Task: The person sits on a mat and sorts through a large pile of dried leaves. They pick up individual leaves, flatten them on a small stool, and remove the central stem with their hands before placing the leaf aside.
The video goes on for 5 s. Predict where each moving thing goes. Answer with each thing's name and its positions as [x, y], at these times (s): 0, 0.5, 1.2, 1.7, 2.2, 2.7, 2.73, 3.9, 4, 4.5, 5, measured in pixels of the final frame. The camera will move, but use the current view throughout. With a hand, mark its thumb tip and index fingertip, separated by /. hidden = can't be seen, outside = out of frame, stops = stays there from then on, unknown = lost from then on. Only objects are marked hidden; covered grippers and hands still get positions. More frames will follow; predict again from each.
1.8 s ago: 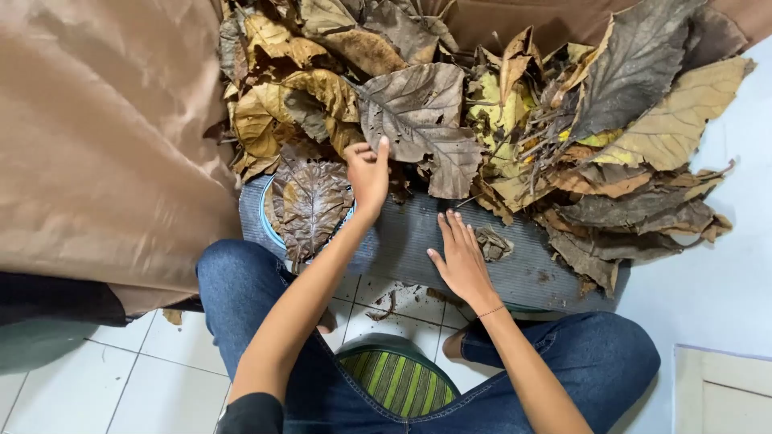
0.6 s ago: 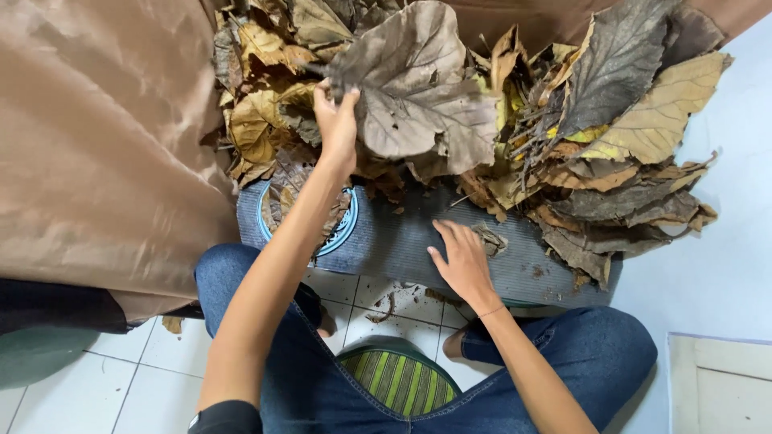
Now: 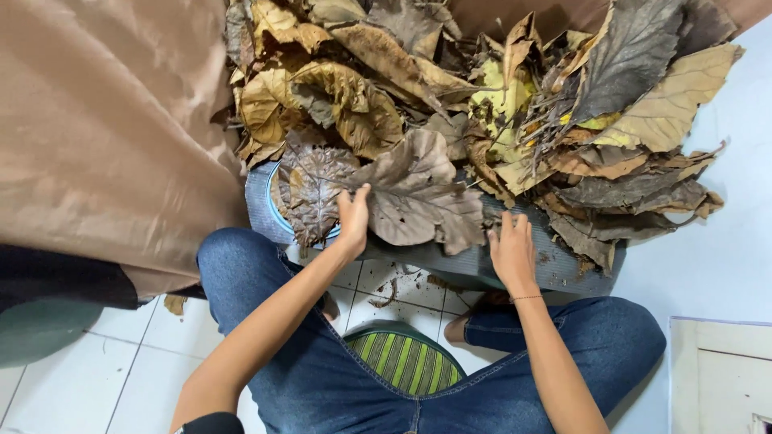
large gray-brown dried leaf with holes: [417, 195] [439, 205] [439, 208] [441, 201] [440, 199] [442, 199] [442, 198] [438, 203] [439, 192] [430, 54] [439, 56]
small crumpled gray-brown rag: [493, 222] [541, 209] [447, 198] [434, 209] [434, 207] hidden hidden hidden hidden hidden [527, 225]
left hand: [368, 185]/[347, 192] [396, 219]/[391, 251] [414, 223]/[420, 185] [412, 232]/[412, 187] [411, 234]/[411, 187] [411, 236]/[410, 188] [411, 236]/[410, 187] [394, 205]/[386, 171] [387, 194]/[385, 164] [390, 64]/[386, 0] [385, 38]/[364, 9]
right hand: [493, 232]/[502, 217] [536, 214]/[547, 202] [449, 209]/[448, 193] [428, 221]/[431, 206] [432, 219]/[434, 209] [419, 226]/[421, 214] [419, 226]/[421, 214] [487, 215]/[502, 207] [493, 206]/[502, 202] [464, 84]/[496, 41] [504, 61]/[510, 53]

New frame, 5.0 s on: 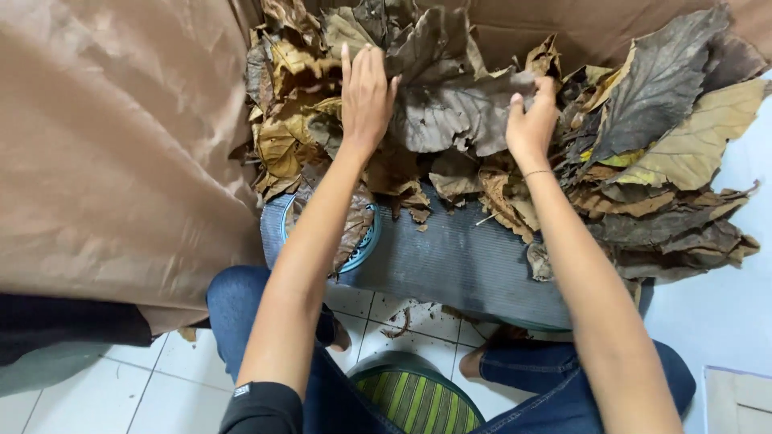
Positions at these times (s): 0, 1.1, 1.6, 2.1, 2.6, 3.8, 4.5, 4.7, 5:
large gray-brown dried leaf with holes: [454, 92] [485, 131] [457, 261] [466, 266] [464, 263] stops
small crumpled gray-brown rag: [539, 262] [539, 262] [539, 262] [542, 254] [545, 248] [506, 259] [473, 261] [504, 263] [510, 249]
left hand: [400, 75]/[379, 48] [429, 104]/[417, 86] [408, 256]/[403, 232] [414, 263]/[420, 241] [422, 264]/[415, 228] [421, 264]/[422, 228] stops
right hand: [520, 95]/[527, 88] [567, 158]/[573, 155] [513, 263]/[517, 254] [536, 259]/[552, 242] [544, 249]/[551, 234] [495, 262]/[505, 254] [468, 273]/[470, 261] [498, 267]/[505, 259] [498, 246]/[507, 239]

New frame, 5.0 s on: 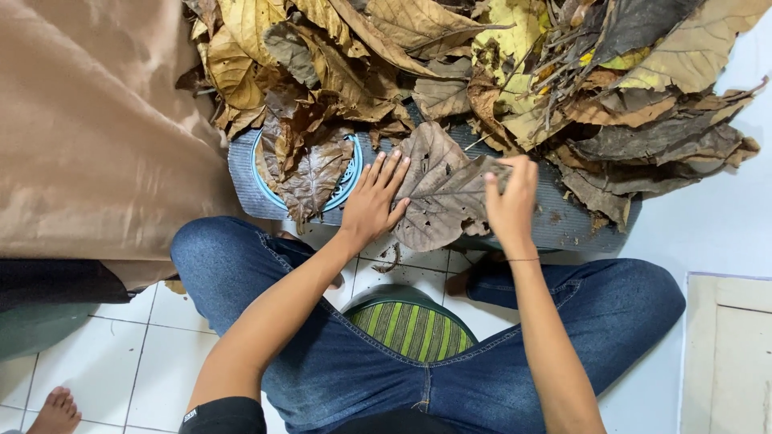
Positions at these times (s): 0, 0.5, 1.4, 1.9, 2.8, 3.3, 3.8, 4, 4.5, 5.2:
small crumpled gray-brown rag: [502, 175] [431, 203] [451, 185] [499, 173] [445, 155] [415, 165] [431, 146] [440, 137] [440, 153] [443, 179]
right hand: [489, 173]/[499, 165] [436, 214]/[437, 199] [450, 198]/[446, 183] [499, 182]/[502, 171] [443, 169]/[443, 155] [418, 174]/[415, 156] [434, 159]/[435, 145] [436, 147]/[439, 134] [440, 166]/[442, 153] [443, 190]/[443, 178]

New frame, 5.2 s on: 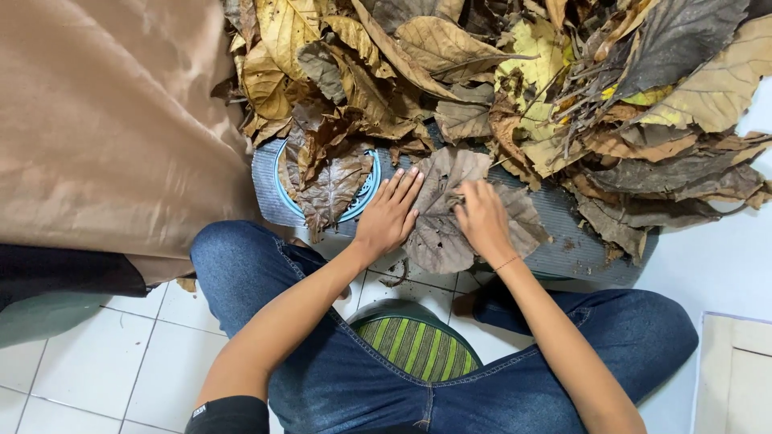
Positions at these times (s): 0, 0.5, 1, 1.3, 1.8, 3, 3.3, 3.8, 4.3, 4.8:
large gray-brown dried leaf with holes: [458, 211] [463, 211] [464, 211] [466, 211] [476, 211] [466, 212] [467, 212] [464, 211] stops
small crumpled gray-brown rag: [460, 199] [494, 195] [473, 219] [509, 220] [426, 219] [497, 216] [532, 205] [492, 205] [502, 180] hidden
right hand: [459, 209]/[459, 198] [482, 195]/[491, 188] [464, 233]/[472, 219] [497, 228]/[510, 219] [431, 229]/[427, 213] [491, 223]/[499, 214] [529, 208]/[538, 201] [494, 216]/[492, 200] [493, 186]/[500, 176] [458, 173]/[457, 163]

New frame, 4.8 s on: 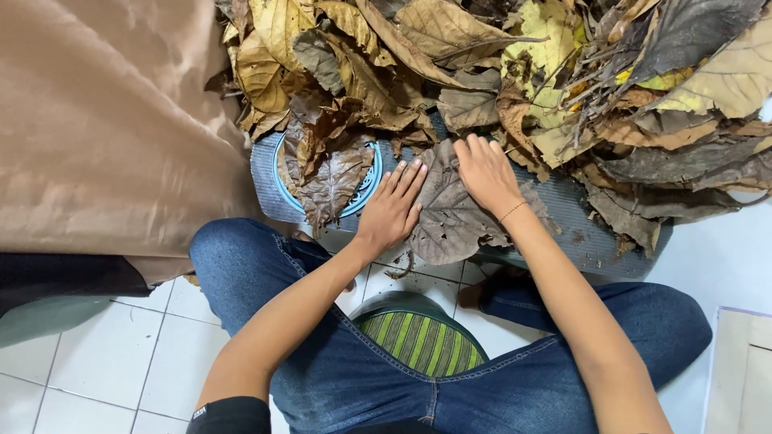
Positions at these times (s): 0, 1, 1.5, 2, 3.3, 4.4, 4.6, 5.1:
small crumpled gray-brown rag: hidden hidden [479, 219] [504, 198] [521, 194] [468, 161] [470, 151] [446, 158]
right hand: [462, 164]/[462, 154] [430, 182]/[431, 166] [477, 226]/[484, 217] [492, 199]/[502, 193] [515, 203]/[525, 192] [470, 171]/[472, 160] [465, 163]/[471, 151] [454, 160]/[449, 152]

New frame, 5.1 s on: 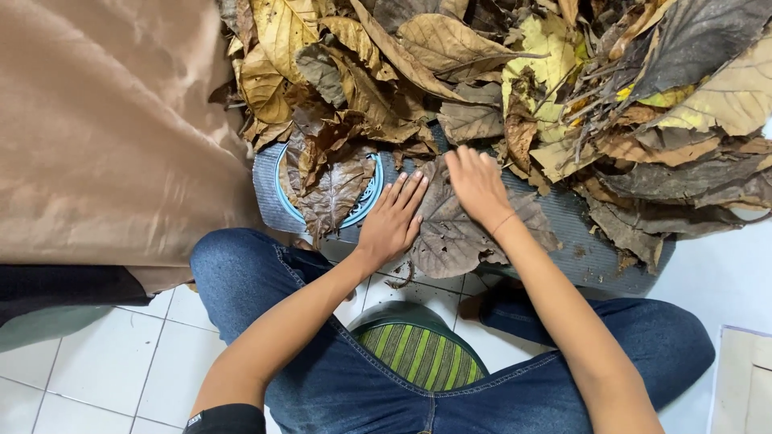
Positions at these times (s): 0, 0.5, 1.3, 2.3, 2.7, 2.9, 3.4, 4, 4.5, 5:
large gray-brown dried leaf with holes: [466, 219] [474, 215] [470, 213] [474, 222] [475, 224] [474, 223] [472, 221] [475, 215] [488, 201] [470, 219]
small crumpled gray-brown rag: [448, 171] [432, 220] hidden [567, 213] [572, 215] [577, 215] [580, 221] stops
left hand: [420, 217]/[427, 181] [419, 214]/[428, 181] [423, 216]/[422, 178] [428, 222]/[420, 176] [428, 222]/[417, 176] [429, 220]/[416, 176] [418, 212]/[404, 179] [421, 202]/[405, 184] [410, 177]/[417, 174] [397, 209]/[408, 208]
right hand: [456, 174]/[451, 165] [438, 229]/[436, 219] [454, 241]/[456, 229] [559, 213]/[571, 205] [560, 212]/[575, 204] [563, 205]/[573, 199] [529, 220]/[539, 201] [546, 224]/[557, 196] [581, 188]/[573, 192] [549, 241]/[530, 230]

